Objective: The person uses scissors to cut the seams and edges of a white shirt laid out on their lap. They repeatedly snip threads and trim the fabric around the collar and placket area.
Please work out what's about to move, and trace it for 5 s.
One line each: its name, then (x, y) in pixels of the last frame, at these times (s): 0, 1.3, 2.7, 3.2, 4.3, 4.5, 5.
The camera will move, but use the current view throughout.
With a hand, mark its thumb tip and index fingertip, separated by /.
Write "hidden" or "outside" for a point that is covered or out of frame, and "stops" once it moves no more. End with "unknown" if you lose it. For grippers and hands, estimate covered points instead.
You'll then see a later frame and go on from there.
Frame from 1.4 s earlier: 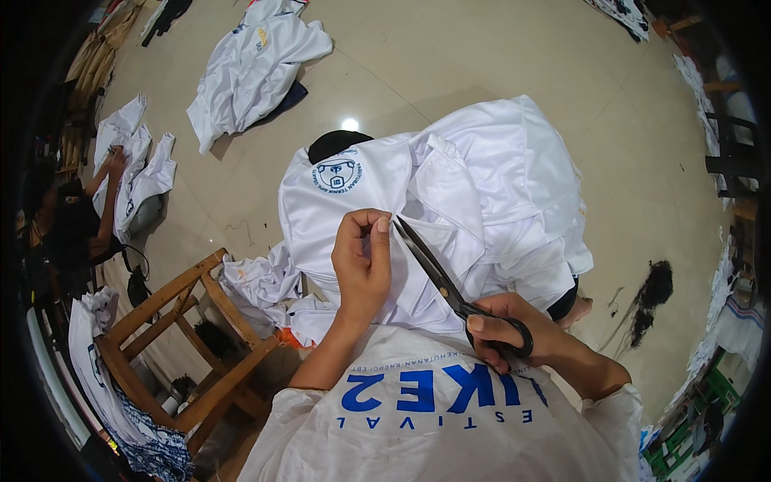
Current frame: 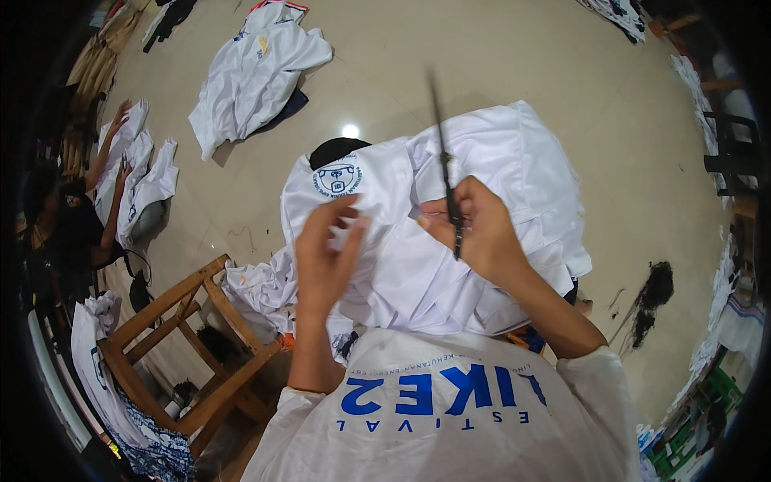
black tailor scissors: (445, 160) (439, 152) (540, 144) (543, 155) (476, 243) (466, 265) (460, 263)
white polo shirt with blue logo: (431, 223) (435, 221) (454, 219) (449, 214) (458, 209) (462, 207) (468, 210)
left hand: (349, 218)/(343, 202) (401, 212)/(399, 211) (406, 201)/(405, 166) (443, 165)/(443, 152) (399, 152)/(402, 157) (401, 159)/(403, 166) (403, 168)/(405, 175)
right hand: (425, 219)/(447, 212) (415, 209)/(430, 204) (507, 181)/(520, 180) (509, 192)/(525, 195) (498, 274)/(484, 302) (489, 291)/(485, 323) (478, 296)/(480, 323)

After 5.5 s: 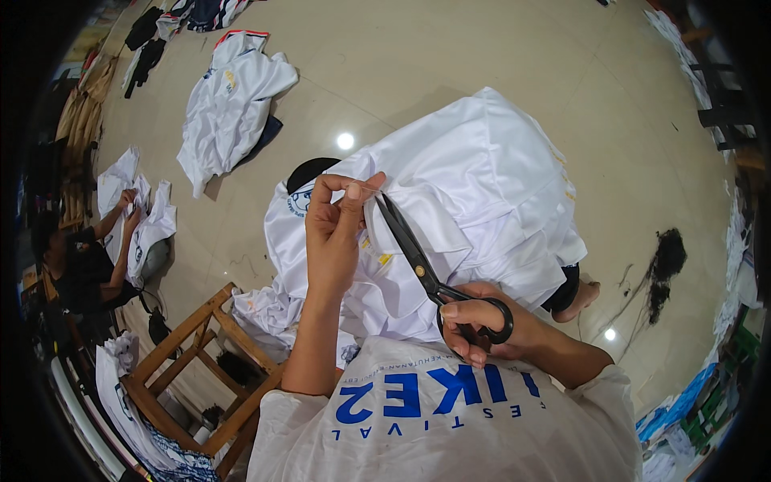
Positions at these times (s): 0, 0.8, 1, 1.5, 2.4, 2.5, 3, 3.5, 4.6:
black tailor scissors: (423, 275) (417, 262) (440, 251) (555, 152) (547, 148) (548, 147) (568, 143) (549, 153) (671, 206)
white polo shirt with blue logo: (428, 217) (428, 219) (418, 219) (418, 219) (415, 217) (416, 215) (427, 219) (398, 235) (413, 234)
left hand: (356, 185)/(357, 190) (370, 201)/(371, 205) (296, 226)/(303, 229) (258, 238)/(268, 242) (350, 246)/(346, 201) (356, 247)/(353, 201) (299, 268)/(286, 241) (311, 291)/(291, 272) (281, 323)/(265, 327)
right hand: (445, 308)/(455, 331) (438, 293)/(446, 322) (462, 287)/(465, 316) (531, 201)/(535, 214) (527, 194)/(531, 207) (526, 195)/(534, 205) (562, 179)/(582, 177) (554, 172)/(566, 169) (629, 194)/(638, 197)

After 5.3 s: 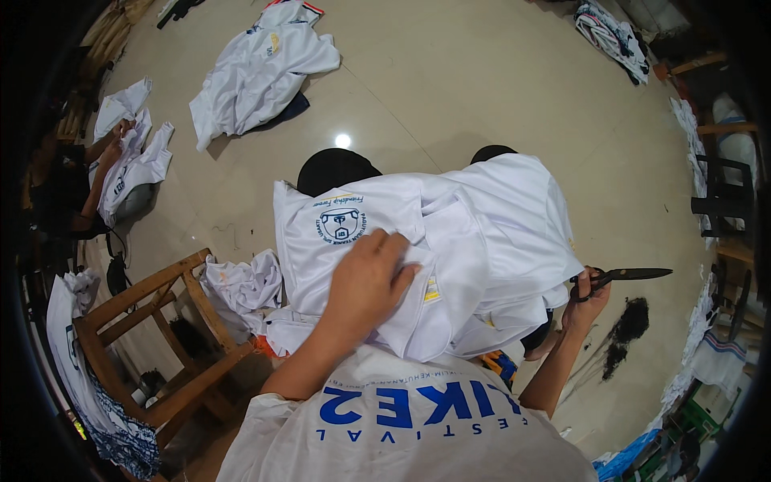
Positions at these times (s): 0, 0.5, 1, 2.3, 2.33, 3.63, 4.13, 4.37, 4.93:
black tailor scissors: (614, 276) (617, 274) (651, 199) (528, 198) (524, 198) (405, 225) (406, 222) (406, 222) (393, 221)
white polo shirt with blue logo: (434, 247) (429, 254) (435, 239) (434, 221) (434, 220) (438, 209) stops
left hand: (416, 270)/(404, 249) (373, 328)/(390, 292) (257, 260)/(261, 248) (385, 182)/(387, 175) (385, 182)/(387, 176) (376, 166)/(377, 159) (378, 167)/(379, 160) (378, 160)/(375, 158) (372, 158)/(367, 159)
right hand: (584, 272)/(592, 273) (586, 272)/(594, 273) (615, 192)/(629, 191) (490, 240)/(499, 244) (488, 241)/(497, 245) (413, 244)/(413, 273) (413, 234)/(414, 261) (414, 235)/(415, 264) (403, 239)/(403, 268)

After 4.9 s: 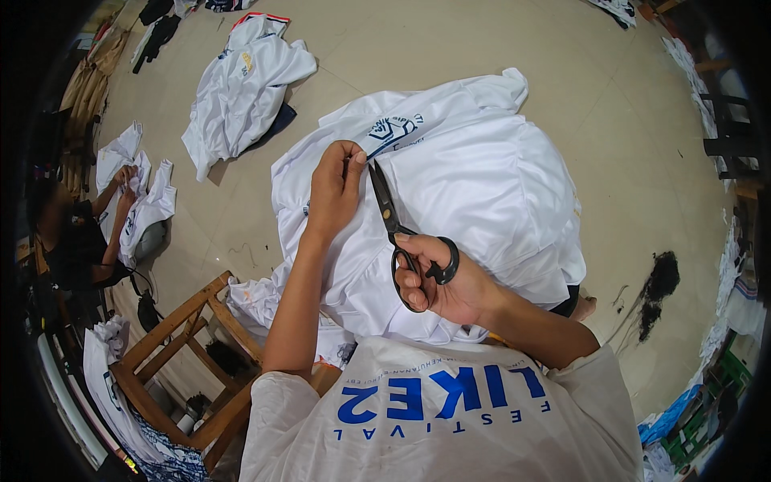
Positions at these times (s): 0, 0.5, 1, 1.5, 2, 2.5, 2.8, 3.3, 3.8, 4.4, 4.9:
black tailor scissors: (389, 218) (405, 214) (490, 189) (499, 184) (502, 181) (469, 167) (462, 165) (443, 191) (401, 233) (395, 230) (389, 225)
left hand: (362, 155)/(357, 158) (368, 155)/(362, 155) (367, 127)/(365, 121) (215, 266)/(202, 264) (392, 188)/(374, 179) (354, 163)/(363, 161) (371, 168)/(375, 164) (372, 160)/(364, 162) (360, 151)/(354, 156) (366, 149)/(358, 156) (367, 152)/(358, 157)
right hand: (403, 234)/(408, 264) (419, 231)/(421, 260) (504, 215)/(496, 239) (506, 216)/(499, 237) (497, 221)/(490, 242) (462, 206)/(456, 220) (453, 201)/(447, 213) (441, 233)/(437, 244) (411, 267)/(421, 286) (403, 265)/(414, 286) (396, 255)/(407, 276)

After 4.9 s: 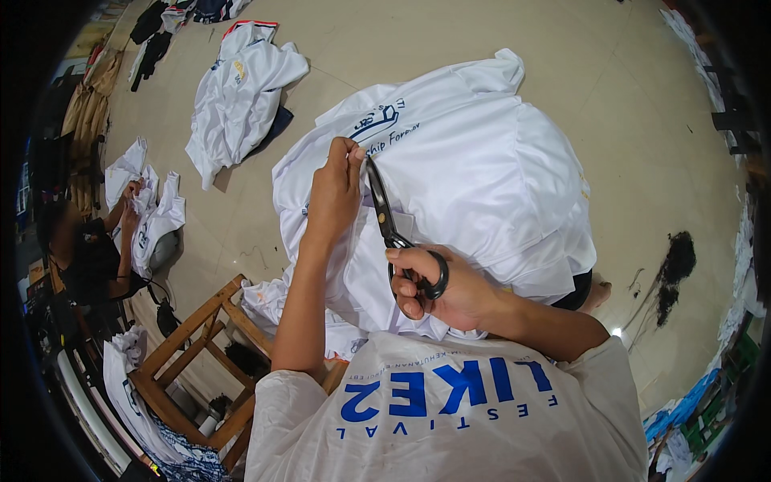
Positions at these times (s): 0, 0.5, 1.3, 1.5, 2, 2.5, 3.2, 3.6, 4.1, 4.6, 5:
black tailor scissors: (384, 222) (493, 171) (475, 167) (471, 169) (418, 247) (414, 251) (424, 239) (480, 182) (419, 142) (392, 147) (424, 137)
white polo shirt with blue logo: (428, 199) (423, 196) (425, 200) (426, 201) (428, 198) (427, 198) (425, 202) (425, 202) (413, 206) (427, 203) (416, 203)
left hand: (360, 149)/(353, 154) (247, 197)/(262, 203) (382, 186)/(377, 175) (382, 187)/(375, 182) (374, 189)/(367, 190) (374, 188)/(368, 190) (355, 188)/(352, 190) (233, 261)/(228, 255) (371, 193)/(372, 183) (390, 193)/(392, 194) (388, 187)/(387, 184)
right hand: (393, 252)/(406, 272) (503, 203)/(487, 226) (475, 208)/(471, 229) (468, 215)/(464, 235) (432, 279)/(443, 300) (430, 280)/(444, 305) (438, 264)/(445, 289) (488, 220)/(476, 245) (410, 203)/(437, 198) (398, 201)/(428, 168) (413, 186)/(429, 172)

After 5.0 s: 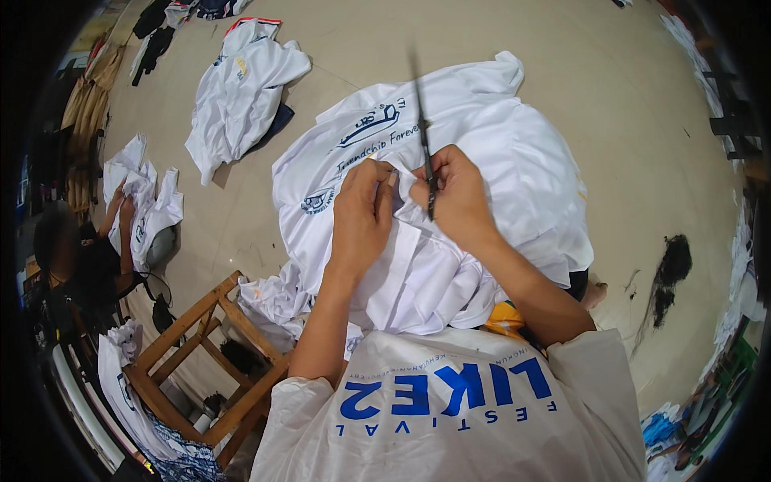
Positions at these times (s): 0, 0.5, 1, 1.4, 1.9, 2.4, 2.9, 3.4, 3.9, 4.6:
black tailor scissors: (424, 135) (450, 126) (440, 251) (441, 248) (443, 241) (450, 238) (450, 245) (425, 141) (457, 210) (447, 279)
left hand: (388, 183)/(386, 180) (388, 184)/(385, 187) (391, 186)/(386, 186) (391, 189)/(389, 184) (395, 187)/(390, 189) (296, 215)/(296, 215) (396, 214)/(383, 179) (381, 201)/(377, 195) (368, 215)/(372, 211) (364, 216)/(368, 212)
right hand: (412, 183)/(428, 170) (423, 169)/(439, 171) (440, 296)/(458, 304) (440, 287)/(459, 297) (439, 274)/(460, 287) (451, 274)/(467, 288) (455, 286)/(473, 290) (421, 185)/(443, 176) (464, 255)/(477, 265) (468, 314)/(484, 322)

